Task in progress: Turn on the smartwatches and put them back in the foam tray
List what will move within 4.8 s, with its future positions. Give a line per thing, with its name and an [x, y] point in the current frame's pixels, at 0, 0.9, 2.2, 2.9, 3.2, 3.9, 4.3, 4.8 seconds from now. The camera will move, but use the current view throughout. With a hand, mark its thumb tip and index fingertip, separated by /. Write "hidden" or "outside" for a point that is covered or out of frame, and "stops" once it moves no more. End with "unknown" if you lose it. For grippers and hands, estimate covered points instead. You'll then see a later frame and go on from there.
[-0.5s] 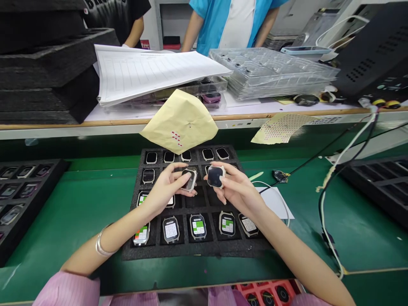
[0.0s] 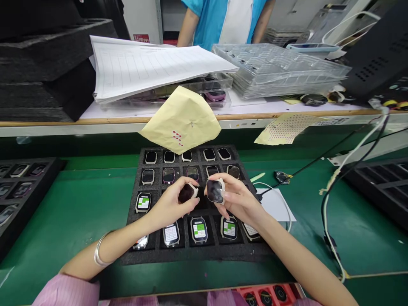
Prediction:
left hand: [198, 198]/[198, 186] [193, 199]/[197, 183] [193, 200]/[199, 184] [190, 198]/[195, 181] [191, 198]/[196, 184] [189, 190]/[192, 179] [190, 192]/[194, 181] [193, 190]/[191, 182]
right hand: [220, 192]/[211, 178] [218, 193]/[210, 182] [218, 192]/[211, 181] [221, 192]/[213, 179] [220, 194]/[212, 181] [211, 194]/[203, 175] [213, 190]/[204, 176] [211, 209]/[203, 181]

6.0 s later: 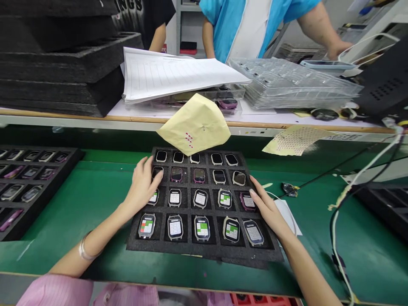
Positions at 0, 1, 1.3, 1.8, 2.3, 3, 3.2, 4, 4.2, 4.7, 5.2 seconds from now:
black foam tray of watches: [201, 202] [197, 215] stops
silver smartwatch: [157, 173] [157, 183] [157, 187] [167, 174] [178, 179] stops
silver smartwatch: [239, 178] [236, 193] [239, 195] [245, 186] [206, 173] [206, 178] stops
left hand: [164, 173]/[158, 158] [153, 179]/[156, 182] [159, 187]/[160, 184] [172, 169]/[176, 161] [185, 183]/[189, 169] [186, 184]/[189, 168] [185, 183]/[188, 168] [184, 187]/[189, 174] stops
right hand: [251, 188]/[250, 173] [233, 193]/[239, 189] [238, 192]/[243, 190] [237, 183]/[250, 187] [210, 168]/[200, 160] [212, 180]/[199, 169] [211, 180]/[198, 168] stops

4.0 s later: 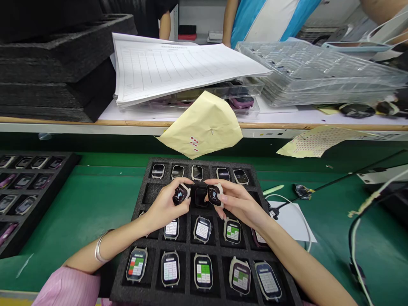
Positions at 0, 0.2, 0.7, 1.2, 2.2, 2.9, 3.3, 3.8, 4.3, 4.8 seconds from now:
silver smartwatch: [214, 195] [213, 196] [215, 195] [215, 195] [215, 190] [215, 194] [223, 200] [249, 198] [253, 197] [253, 197]
purple smartwatch: [172, 202] [172, 202] [172, 202] [172, 202] [172, 202] [172, 202] [172, 202] [172, 202] [172, 202] [182, 205]
silver smartwatch: [225, 211] [225, 211] [225, 211] [225, 211] [225, 211] [225, 211] [225, 211] [225, 211] [223, 209] [241, 227]
left hand: [188, 199]/[193, 184] [189, 197]/[193, 183] [188, 199]/[194, 184] [187, 199]/[192, 186] [188, 191]/[193, 176] [190, 190]/[194, 179] [194, 190]/[193, 180] [187, 196]/[188, 183] [165, 188]/[164, 184] [180, 200]/[179, 198]
right hand: [218, 195]/[206, 181] [217, 197]/[204, 181] [218, 196]/[205, 181] [217, 196]/[205, 181] [214, 191]/[207, 172] [211, 195]/[206, 175] [221, 210]/[215, 189] [246, 203]/[241, 191] [222, 200]/[222, 199] [219, 209]/[222, 206]

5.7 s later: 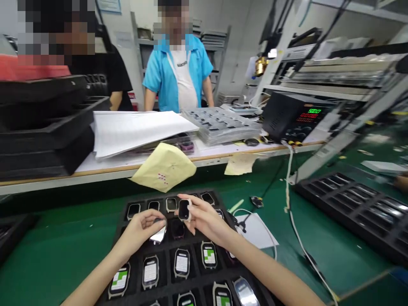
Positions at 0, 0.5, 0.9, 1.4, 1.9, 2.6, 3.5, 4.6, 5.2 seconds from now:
purple smartwatch: [158, 230] [153, 224] [153, 225] [153, 228] [151, 227] [151, 227] [148, 227] [154, 224] [154, 222]
silver smartwatch: [184, 209] [179, 217] [178, 219] [176, 221] [179, 219] stops
left hand: [166, 221]/[165, 220] [164, 227]/[165, 216] [162, 231]/[164, 215] [163, 231]/[166, 213] [161, 230]/[164, 213] [160, 230]/[164, 214] [158, 229]/[161, 215] [166, 240]/[163, 213] [161, 221]/[163, 212]
right hand: [188, 206]/[178, 195] [182, 213]/[172, 204] [181, 216]/[171, 205] [179, 220]/[170, 210] [181, 219]/[172, 208] [181, 219]/[172, 208] [183, 219]/[173, 208] [179, 217]/[171, 203] [179, 216]/[172, 204]

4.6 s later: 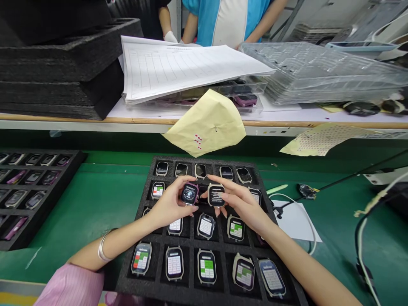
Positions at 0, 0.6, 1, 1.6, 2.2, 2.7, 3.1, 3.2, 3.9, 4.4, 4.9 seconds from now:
purple smartwatch: [189, 193] [192, 193] [189, 193] [177, 189] [172, 194] [172, 194] [172, 194] [172, 194] hidden hidden hidden
silver smartwatch: [216, 195] [219, 196] [229, 197] hidden hidden hidden hidden hidden hidden hidden hidden
purple smartwatch: [203, 193] [203, 193] [203, 193] [203, 196] [206, 198] [203, 189] [198, 190] [198, 192] [201, 196] [203, 202] [205, 202]
silver smartwatch: [162, 168] [162, 168] [162, 168] [162, 168] [162, 169] [162, 166] [169, 173] [172, 175] [178, 193] [178, 196] [178, 199]
left hand: [198, 209]/[197, 182] [196, 191]/[199, 182] [195, 190]/[197, 182] [183, 197]/[185, 179] [165, 166]/[161, 168] [170, 168]/[165, 169] [178, 165]/[180, 157] [181, 171]/[183, 162] [186, 197]/[191, 174] [189, 199]/[192, 180] [188, 203]/[195, 186]
right hand: [218, 192]/[208, 174] [218, 191]/[209, 176] [225, 206]/[219, 180] [211, 201]/[203, 195] [201, 198]/[200, 198] [205, 187]/[199, 169] [203, 188]/[191, 173] [203, 189]/[191, 172] [210, 190]/[195, 179] [211, 197]/[195, 183] [212, 198]/[195, 182]

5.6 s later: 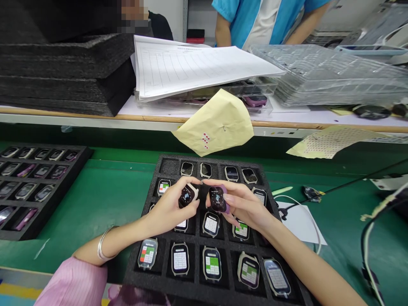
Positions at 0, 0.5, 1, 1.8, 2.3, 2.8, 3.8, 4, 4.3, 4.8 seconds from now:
purple smartwatch: [217, 199] [217, 199] [216, 200] [215, 194] [215, 193] [212, 192] [215, 196] [216, 196] stops
silver smartwatch: [187, 196] [188, 197] [186, 196] [187, 189] [183, 186] [183, 190] [184, 195] [184, 195] [185, 194] [187, 198]
left hand: [196, 200]/[201, 186] [196, 201]/[203, 187] [195, 201]/[201, 186] [187, 193]/[195, 176] [194, 197]/[193, 178] [196, 197]/[196, 182] [193, 202]/[200, 185] [193, 201]/[200, 184] [193, 200]/[200, 184] [194, 204]/[201, 191]
right hand: [222, 195]/[204, 182] [222, 196]/[205, 182] [221, 197]/[204, 183] [216, 191]/[207, 172] [218, 193]/[207, 171] [217, 193]/[205, 175] [220, 197]/[207, 179] stops

